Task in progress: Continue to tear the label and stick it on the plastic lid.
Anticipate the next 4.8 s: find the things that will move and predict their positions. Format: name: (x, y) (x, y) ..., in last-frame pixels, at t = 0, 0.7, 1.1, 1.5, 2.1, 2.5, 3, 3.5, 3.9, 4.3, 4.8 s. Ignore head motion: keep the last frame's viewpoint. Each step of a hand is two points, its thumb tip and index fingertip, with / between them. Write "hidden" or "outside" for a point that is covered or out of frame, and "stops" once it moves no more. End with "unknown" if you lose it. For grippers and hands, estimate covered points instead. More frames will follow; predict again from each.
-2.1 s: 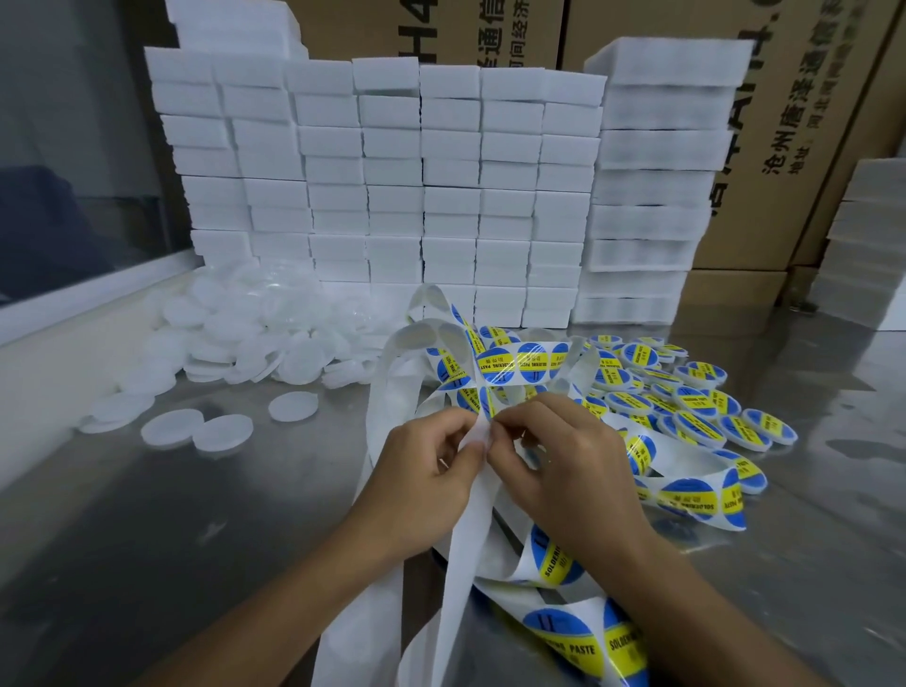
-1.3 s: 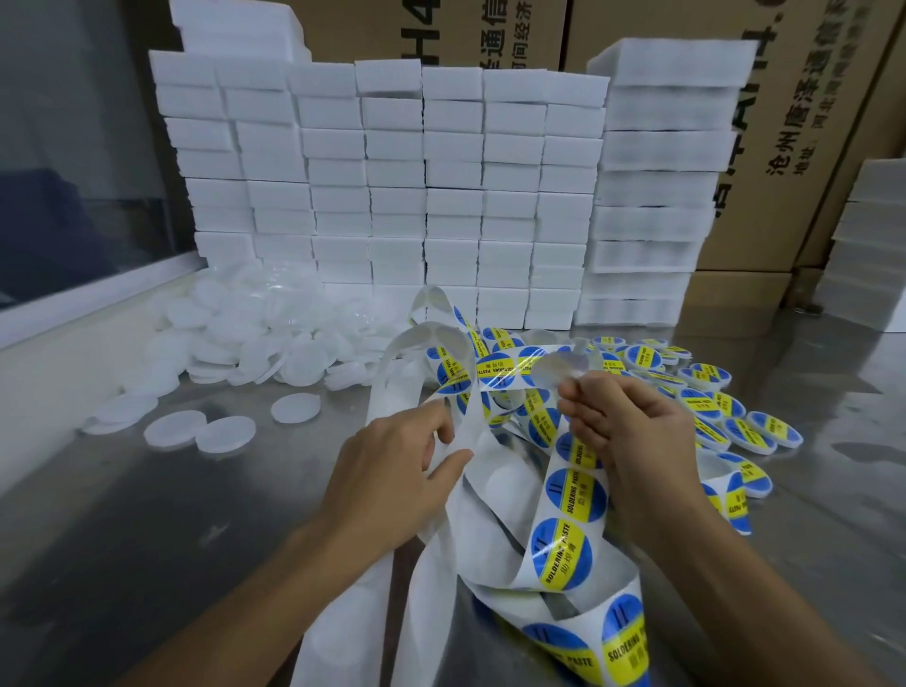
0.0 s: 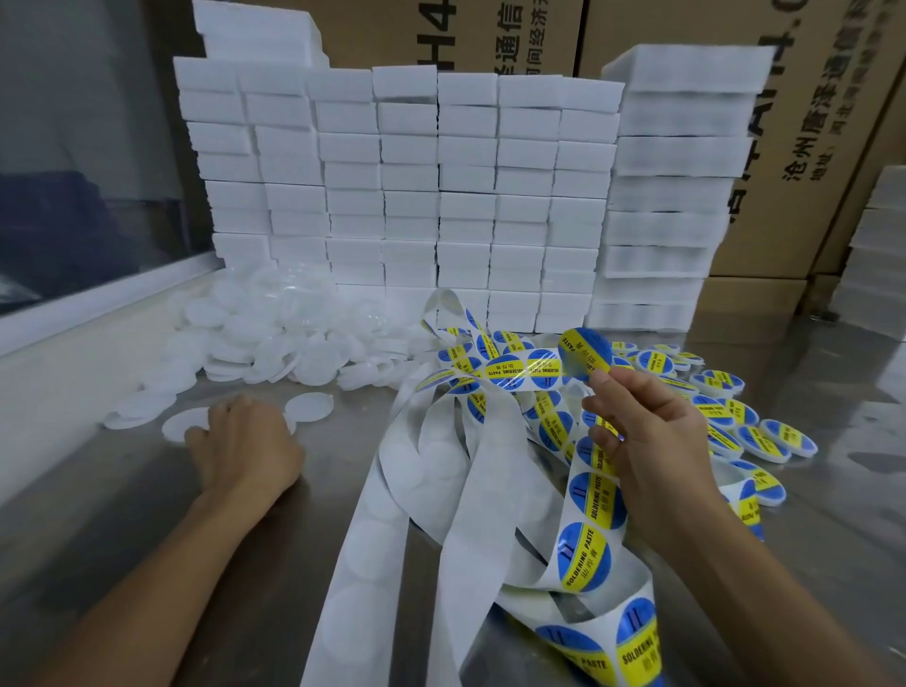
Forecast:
round white plastic lid: (279, 422) (467, 382) (505, 397) (486, 385) (495, 391) (501, 394) (500, 398) (512, 401) (510, 402) (527, 422) (529, 418)
round blue and yellow sticker: (586, 353) (579, 309) (574, 318) (566, 346) (512, 393) (506, 396) (503, 399) (515, 403) (512, 402) (531, 422) (532, 419)
left hand: (272, 432)/(270, 444) (427, 362)/(438, 370) (477, 403)/(478, 386) (464, 406)/(464, 389) (471, 412)/(467, 392) (478, 416)/(471, 395) (484, 418)/(472, 401) (503, 428)/(494, 402) (510, 428)/(509, 374) (529, 450)/(531, 376) (512, 430)/(513, 402)
right hand: (596, 376)/(595, 372) (535, 400)/(576, 336) (544, 401)/(579, 347) (577, 370)/(574, 383) (540, 404)/(537, 419) (537, 406)/(522, 418) (535, 404)/(530, 415) (528, 402)/(536, 411) (517, 407)/(522, 369) (550, 401)/(541, 399) (514, 441)/(511, 384)

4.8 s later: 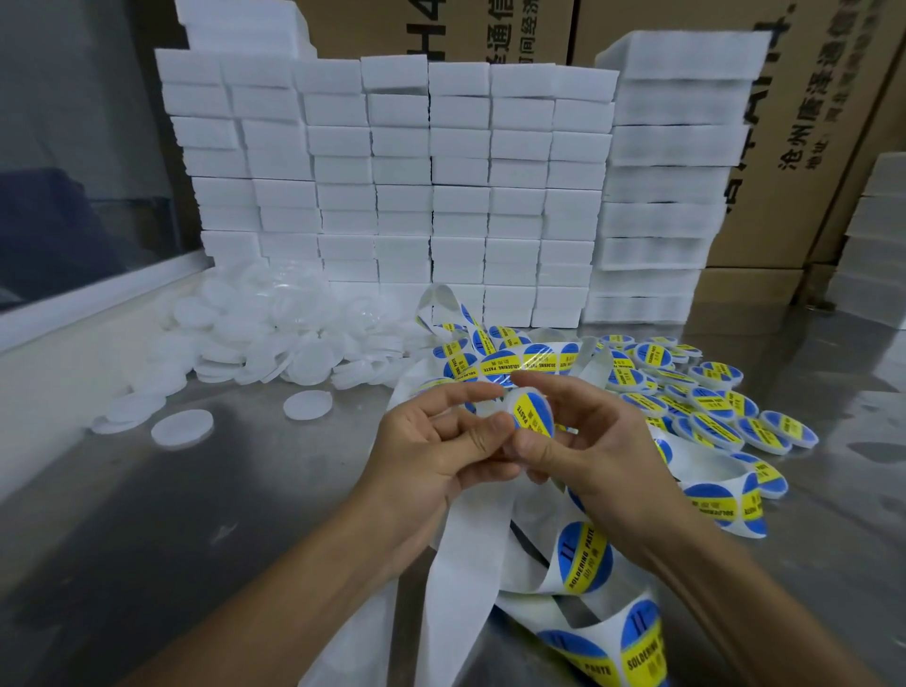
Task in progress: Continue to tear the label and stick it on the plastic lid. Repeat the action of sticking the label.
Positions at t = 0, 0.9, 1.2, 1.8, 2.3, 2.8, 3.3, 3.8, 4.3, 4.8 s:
long strip of blue and yellow labels: (481, 496) (481, 496) (481, 496) (481, 496) (481, 496) (481, 496) (481, 496) (480, 467) (482, 467) (493, 451)
round white plastic lid: (528, 416) (541, 434) (520, 430) (513, 420) (523, 414) (526, 415) (516, 411) hidden hidden hidden
round blue and yellow sticker: (531, 416) (541, 434) (520, 430) (513, 420) (523, 414) (526, 415) (516, 411) hidden hidden hidden
left hand: (510, 428)/(511, 399) (503, 438)/(528, 413) (485, 420)/(500, 405) (473, 398)/(483, 412) (504, 434)/(501, 409) (503, 435)/(497, 417) (485, 412)/(490, 401) (506, 498)/(489, 446) (515, 503)/(486, 461) (488, 460)/(491, 449)
right hand: (513, 440)/(508, 381) (527, 422)/(530, 423) (540, 396)/(503, 408) (518, 423)/(505, 374) (530, 405)/(519, 367) (539, 400)/(523, 368) (500, 442)/(512, 400) (641, 363)/(650, 366) (657, 409)/(658, 427) (574, 394)/(566, 386)

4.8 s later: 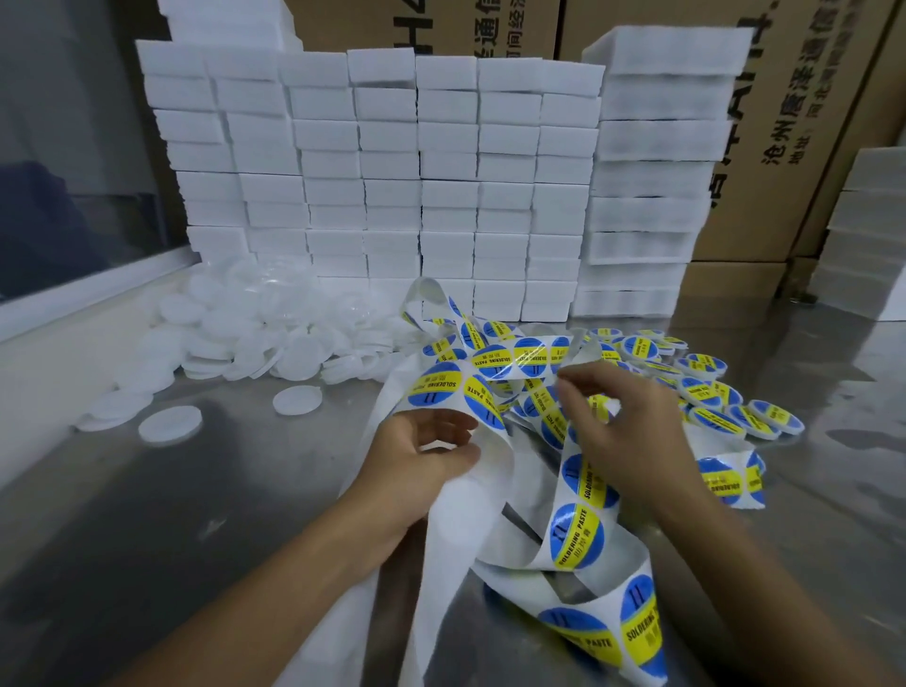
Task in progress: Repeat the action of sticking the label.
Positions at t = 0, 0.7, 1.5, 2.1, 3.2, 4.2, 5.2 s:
long strip of blue and yellow labels: (478, 439) (494, 447) (480, 436) (472, 441) (454, 425) (472, 460) (472, 460)
round white plastic lid: (297, 399) (297, 399) (297, 399) (297, 399) (297, 399) (302, 404) (433, 387)
round blue and yellow sticker: (484, 404) (490, 470) (487, 391) (474, 406) (524, 376) (507, 360) (514, 328)
round blue and yellow sticker: hidden (508, 406) (491, 336) (453, 366) hidden hidden hidden
left hand: (476, 451)/(479, 439) (496, 450)/(508, 425) (485, 427)/(497, 430) (479, 419)/(450, 465) (489, 446)/(453, 474) (314, 412)/(304, 423) (400, 355)/(406, 359)
right hand: (561, 385)/(553, 377) (526, 388)/(528, 386) (499, 418)/(495, 404) (484, 430)/(490, 441) (537, 392)/(530, 397) (535, 381)/(536, 368) (496, 406)/(526, 350)

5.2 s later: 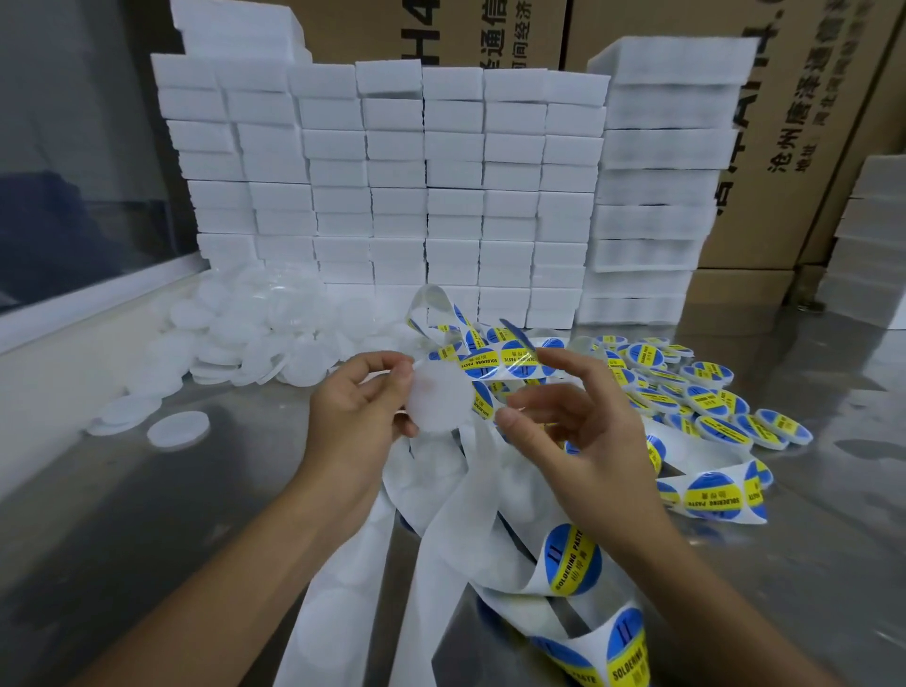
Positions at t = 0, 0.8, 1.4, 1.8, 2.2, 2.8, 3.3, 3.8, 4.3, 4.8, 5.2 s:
round white plastic lid: (437, 395) (472, 394) (489, 406) (492, 407) (496, 408) (499, 404) (493, 398) (501, 408) (521, 433) (518, 442) (489, 435)
round blue and yellow sticker: (518, 337) (534, 369) (493, 407) (495, 407) (499, 410) (502, 404) (496, 398) (504, 407) (524, 433) (521, 443) (489, 435)
left hand: (405, 363)/(411, 367) (451, 414)/(449, 398) (471, 420)/(465, 404) (474, 421)/(465, 403) (484, 425)/(471, 408) (489, 435)/(480, 414) (487, 427)/(488, 419) (500, 440)/(491, 433) (520, 454)/(503, 454) (499, 443)/(492, 454) (467, 411)/(479, 424)
right hand: (500, 415)/(530, 358) (551, 376)/(551, 378) (522, 406)/(521, 403) (517, 405)/(521, 402) (518, 408)/(520, 404) (522, 400)/(533, 380) (503, 411)/(507, 372) (505, 418)/(504, 386) (526, 402)/(510, 405) (532, 402)/(529, 431) (482, 462)/(491, 406)

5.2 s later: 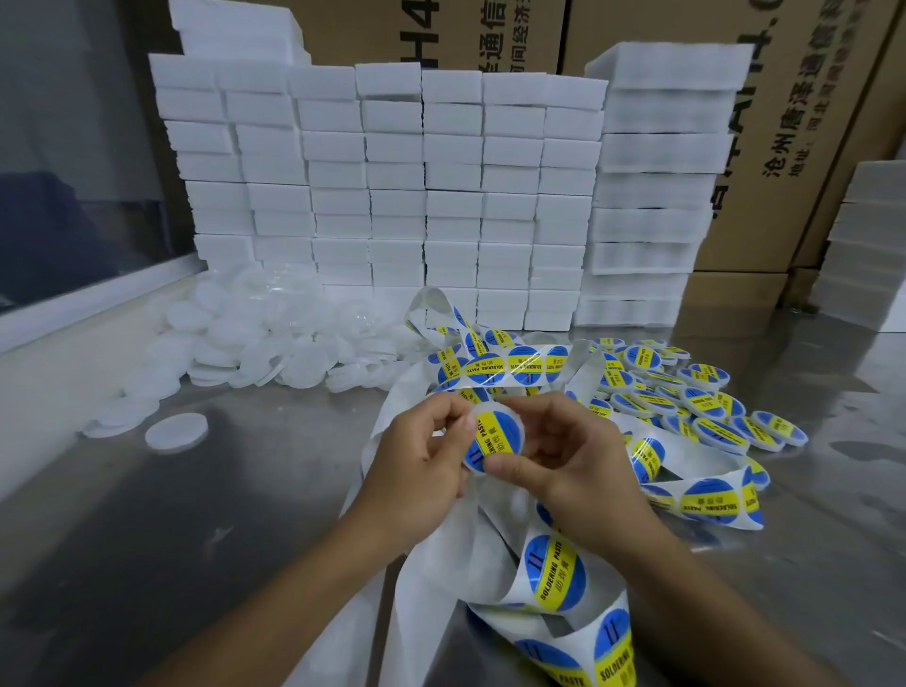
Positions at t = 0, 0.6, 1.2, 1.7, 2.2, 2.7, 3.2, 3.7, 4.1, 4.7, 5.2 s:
long strip of blue and yellow labels: (457, 510) (457, 510) (457, 510) (457, 510) (465, 462) (464, 446) (478, 456) (495, 446) (493, 441) (491, 437) (463, 462)
round white plastic lid: (491, 438) (503, 440) (507, 419) (537, 408) (581, 410) (630, 412) (684, 414) stops
round blue and yellow sticker: (491, 438) (503, 440) (507, 419) (538, 406) (582, 408) (631, 410) (684, 412) stops
round blue and yellow sticker: hidden hidden hidden hidden hidden (467, 465) (481, 495) (498, 405) (503, 404) (476, 406) (550, 379)
left hand: (468, 414)/(481, 427) (481, 422)/(487, 410) (480, 436)/(489, 398) (471, 416)/(469, 427) (473, 437)/(464, 424) (443, 432)/(432, 418) (444, 391)/(428, 394) (486, 439)/(490, 428) (495, 445)/(506, 442) (489, 437)/(499, 440) (482, 419)/(462, 440)
right hand: (483, 464)/(492, 408) (506, 429)/(508, 407) (503, 434)/(512, 380) (522, 429)/(534, 395) (637, 405)/(654, 411) (619, 388)/(626, 380) (485, 455)/(479, 439) (485, 451)/(503, 359) (507, 431)/(502, 425) (505, 434)/(509, 435) (578, 398)/(568, 400)

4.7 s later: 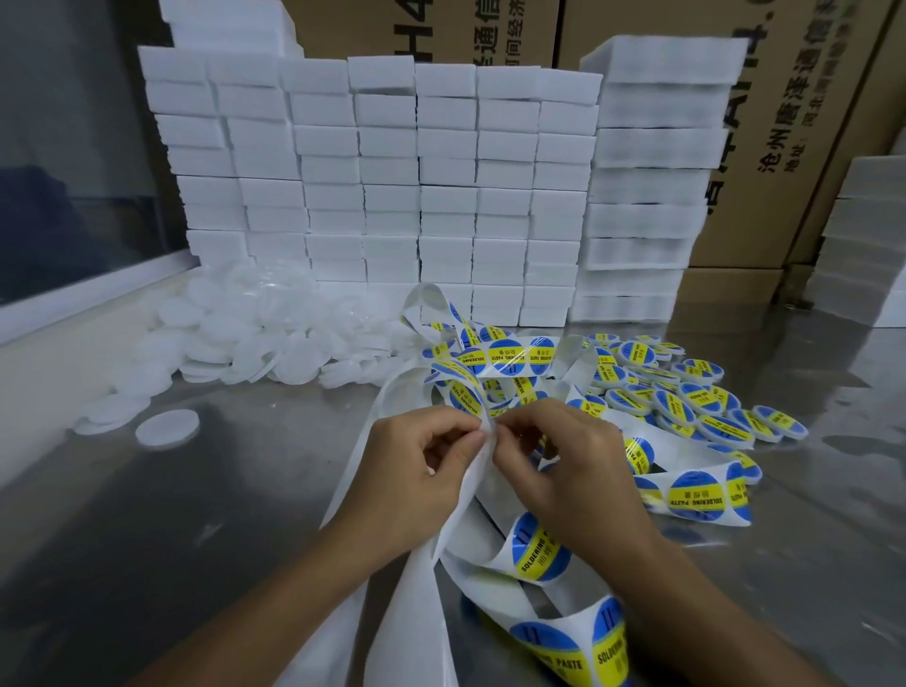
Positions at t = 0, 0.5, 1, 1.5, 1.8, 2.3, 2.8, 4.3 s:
long strip of blue and yellow labels: (481, 432) (454, 456) stops
round white plastic lid: (167, 428) (167, 428) (216, 425) (247, 423) (285, 389) (475, 398) (493, 402) (480, 397)
round blue and yellow sticker: (467, 401) (542, 374) (534, 363) (543, 361) (534, 365) (535, 335) (523, 338) (487, 396)
left hand: (480, 432)/(490, 434) (473, 414)/(453, 435) (248, 421)/(207, 409) (262, 422)/(242, 430) (311, 399)/(279, 386) (488, 422)/(467, 396) (473, 403)/(447, 360) (457, 412)/(453, 396)
right hand: (496, 429)/(500, 430) (570, 393)/(560, 394) (564, 385)/(564, 376) (558, 386)/(572, 351) (548, 389)/(559, 364) (522, 399)/(542, 359) (505, 412)/(534, 365) (512, 404)/(512, 404)

